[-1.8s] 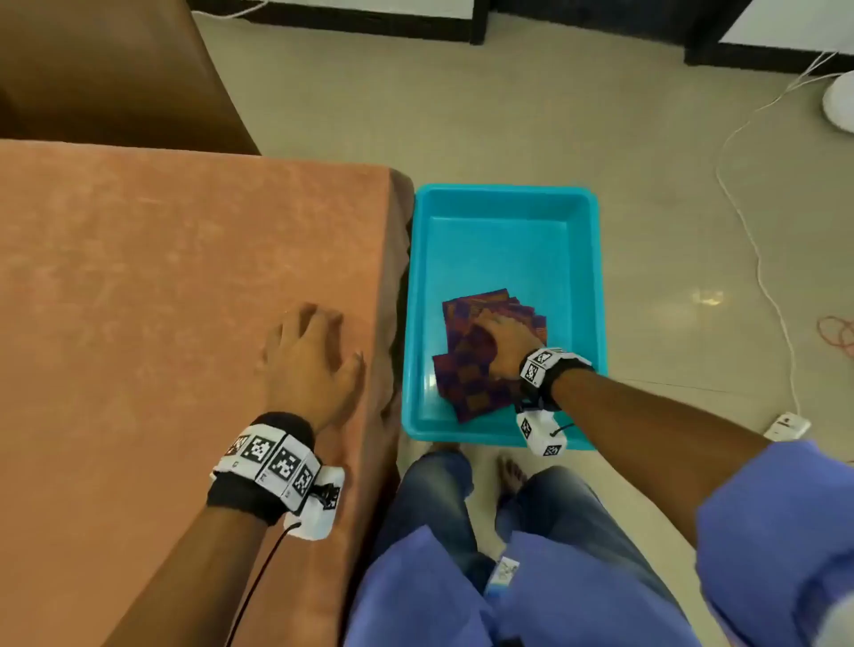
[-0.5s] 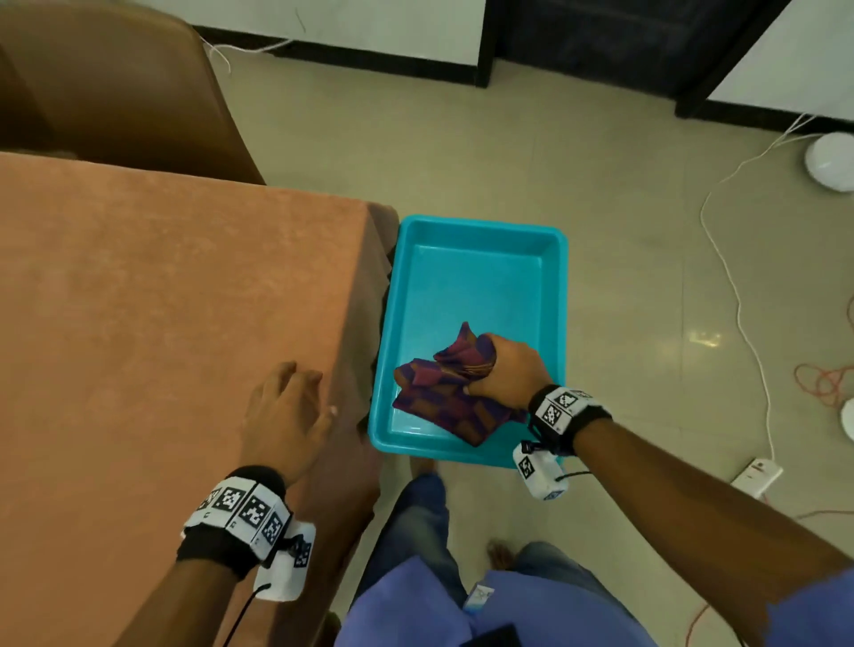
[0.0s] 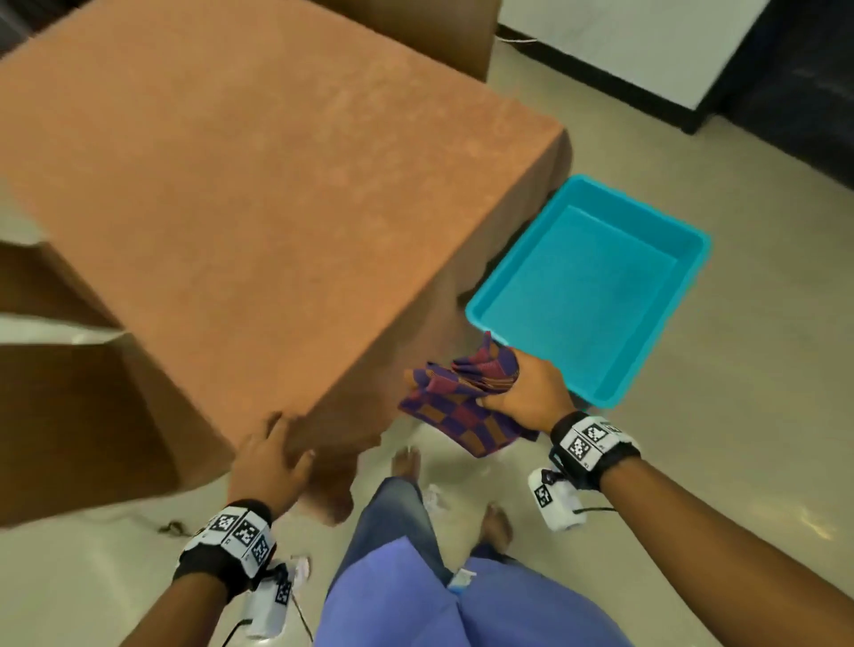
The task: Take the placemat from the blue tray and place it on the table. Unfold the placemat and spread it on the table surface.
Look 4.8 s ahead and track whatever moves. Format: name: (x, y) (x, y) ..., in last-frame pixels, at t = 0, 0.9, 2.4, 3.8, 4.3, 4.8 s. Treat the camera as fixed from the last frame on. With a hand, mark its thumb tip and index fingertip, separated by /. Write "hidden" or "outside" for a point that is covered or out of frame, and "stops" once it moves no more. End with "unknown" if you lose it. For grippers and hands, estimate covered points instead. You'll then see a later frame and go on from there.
stack of folded checkered placemats: (467, 398) outside outside (176, 93) (164, 101) (164, 101)
purple checkered placemat: hidden hidden hidden hidden (68, 13) outside
left hand: (309, 459)/(296, 424) outside outside (90, 159)/(121, 133) (39, 104)/(52, 68) outside
right hand: (476, 403)/(490, 374) outside outside (174, 108)/(199, 100) (67, 16)/(81, 18) outside

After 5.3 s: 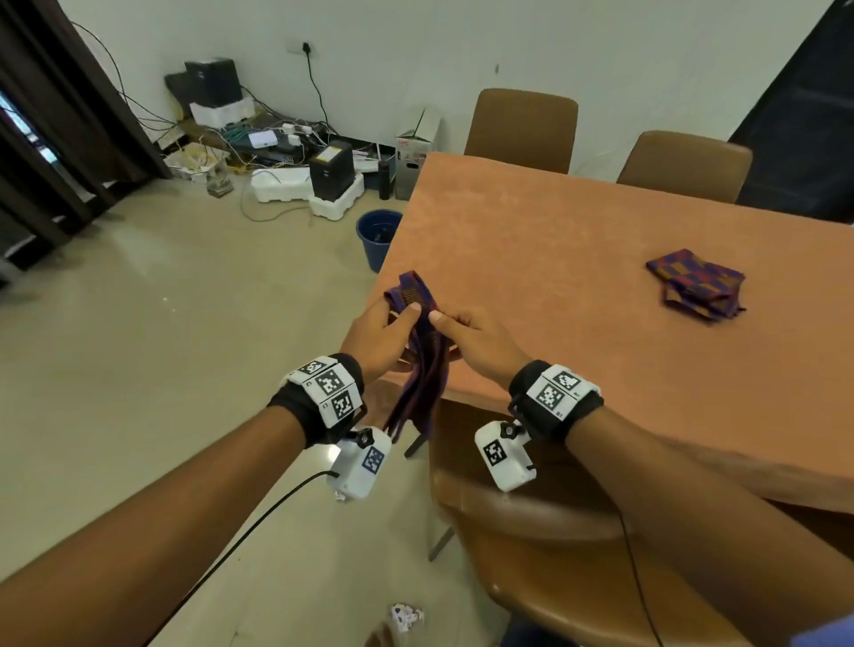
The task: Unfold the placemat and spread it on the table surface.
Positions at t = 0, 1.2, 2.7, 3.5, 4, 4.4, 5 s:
purple checkered placemat: (420, 347) (546, 268) (482, 329) (538, 331) (527, 331) (520, 341) (524, 367)
left hand: (415, 305)/(418, 309) (506, 192)/(516, 195) (468, 332)/(463, 306) (467, 338)/(480, 317) (432, 311)/(429, 319) (425, 301)/(434, 309) (476, 266)/(493, 253)
right hand: (431, 315)/(420, 335) (589, 289)/(575, 280) (546, 297)/(551, 294) (542, 383)/(548, 346) (538, 379)/(544, 345) (551, 339)/(552, 322) (516, 295)/(523, 279)

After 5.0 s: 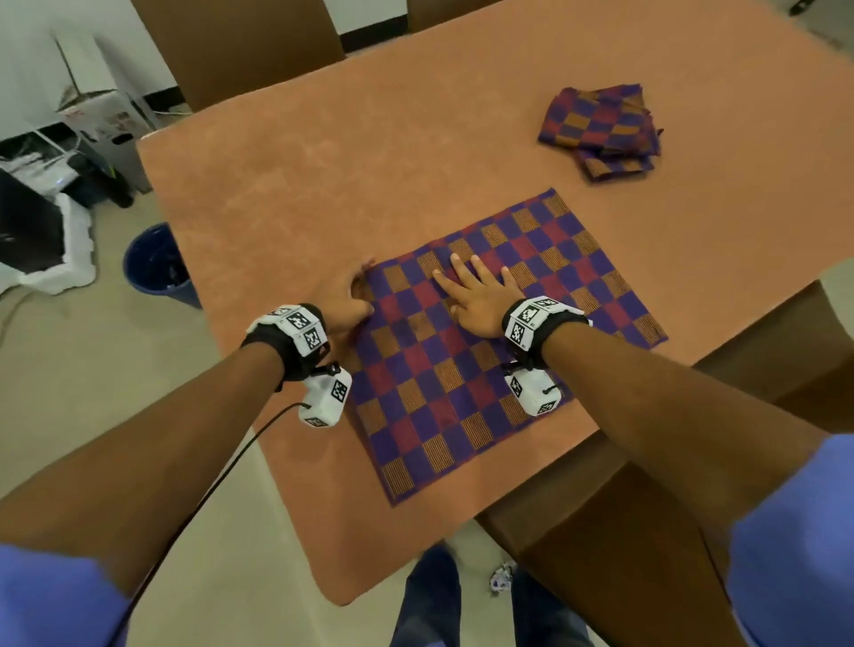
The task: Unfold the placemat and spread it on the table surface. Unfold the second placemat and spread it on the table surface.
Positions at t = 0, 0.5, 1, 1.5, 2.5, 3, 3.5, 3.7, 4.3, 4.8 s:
purple checkered placemat: (483, 340) (475, 340) (456, 352) (474, 305) stops
purple checkered placemat: hidden hidden hidden hidden (607, 213) (469, 316) (263, 553) outside outside outside
left hand: (374, 310)/(375, 266) (321, 306)/(316, 280) (504, 324)/(492, 279) (525, 329)/(521, 272) (543, 315)/(526, 245) (415, 327)/(413, 319) (254, 504)/(231, 509) (117, 625)/(138, 593) outside outside
right hand: (448, 305)/(436, 272) (450, 306)/(436, 271) (518, 270)/(509, 255) (604, 166)/(596, 157) (630, 174)/(616, 187) (523, 266)/(502, 271) (275, 586)/(255, 507) outside outside outside

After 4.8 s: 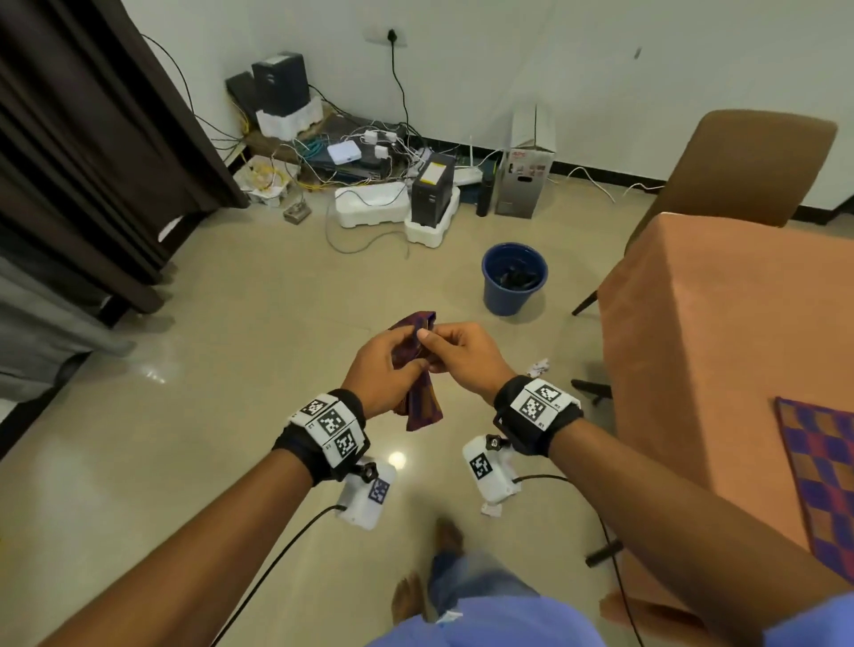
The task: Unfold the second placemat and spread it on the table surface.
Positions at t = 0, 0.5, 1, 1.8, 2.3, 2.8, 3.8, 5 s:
purple checkered placemat: (418, 371) (432, 324) (520, 248) (639, 218) (805, 243) (702, 343) (665, 347) (671, 341)
left hand: (427, 360)/(423, 332) (447, 245)/(463, 241) (541, 151)/(552, 155) (750, 94)/(741, 102) outside (697, 224)/(706, 235) (752, 269)/(766, 266) (769, 255)/(782, 258)
right hand: (422, 330)/(420, 355) (464, 242)/(461, 248) (606, 208)/(604, 191) (684, 136)/(710, 127) outside (727, 298)/(725, 308) (811, 322)/(824, 325) (820, 301)/(832, 307)

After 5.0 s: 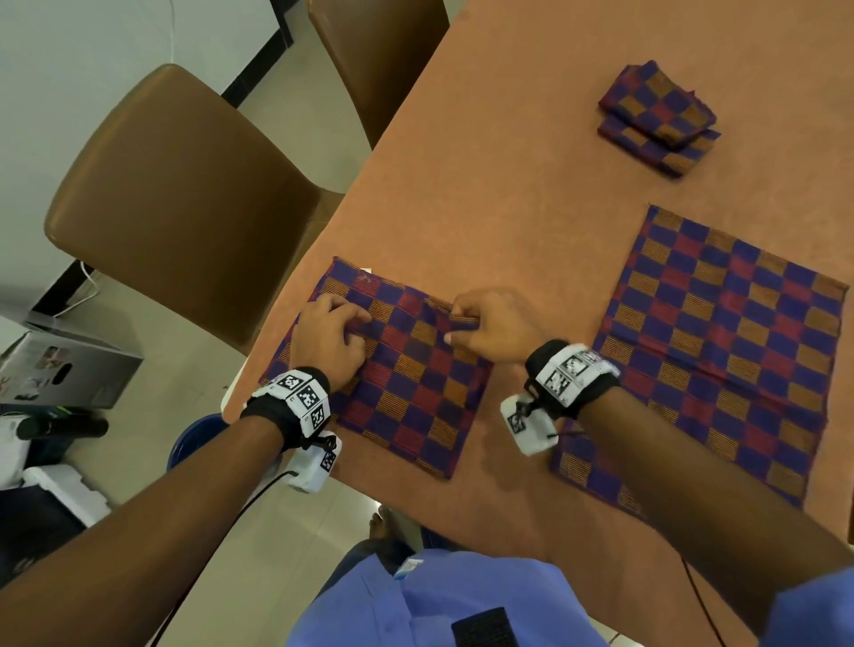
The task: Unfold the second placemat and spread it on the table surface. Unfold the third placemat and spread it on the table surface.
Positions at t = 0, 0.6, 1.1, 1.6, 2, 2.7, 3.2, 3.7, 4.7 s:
purple checkered placemat: (395, 364) (454, 224) (452, 224) (439, 249) (431, 270) (439, 270) stops
left hand: (357, 338)/(366, 320) (362, 293)/(345, 266) (337, 256)/(349, 229) (313, 309)/(326, 305) (297, 342)/(305, 330) (576, 529)/(583, 500) (771, 556)/(755, 544) outside outside
right hand: (449, 338)/(462, 334) (534, 245)/(532, 269) (498, 343)/(483, 322) (470, 393)/(467, 374) (453, 424)/(460, 404) (661, 559)/(677, 526) (826, 611)/(813, 583) outside outside

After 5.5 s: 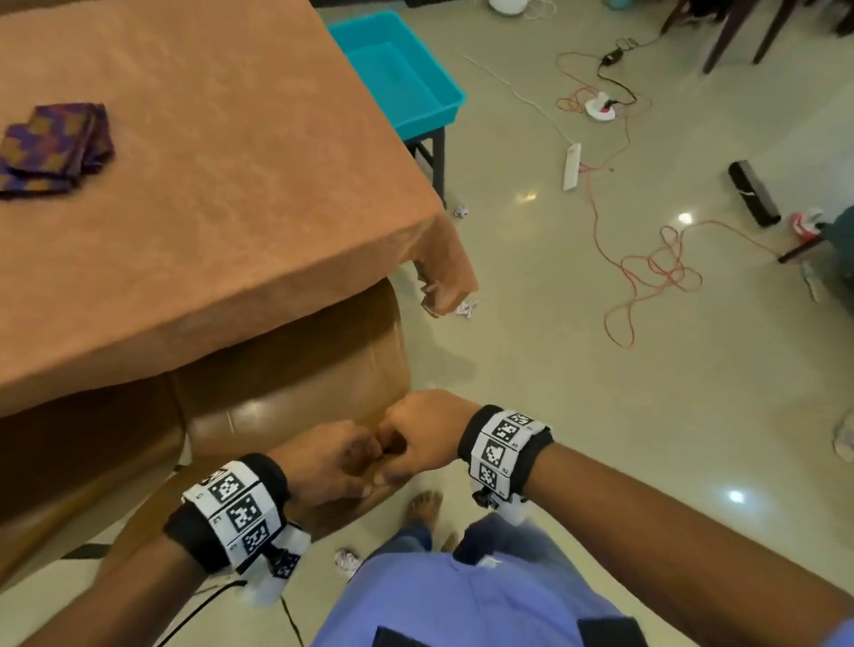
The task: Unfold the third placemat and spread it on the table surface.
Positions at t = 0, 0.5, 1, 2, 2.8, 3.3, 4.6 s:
purple checkered placemat: hidden hidden hidden (43, 125) (70, 63) (25, 96) (227, 207)
left hand: (374, 488)/(383, 448) (342, 296)/(328, 291) (197, 239)/(150, 231) (153, 230)/(103, 224) outside outside (74, 231)/(50, 201)
right hand: (379, 477)/(401, 453) (387, 251)/(378, 254) (229, 184)/(224, 194) (8, 78)/(4, 87) outside outside/(82, 8) (243, 127)/(242, 121)

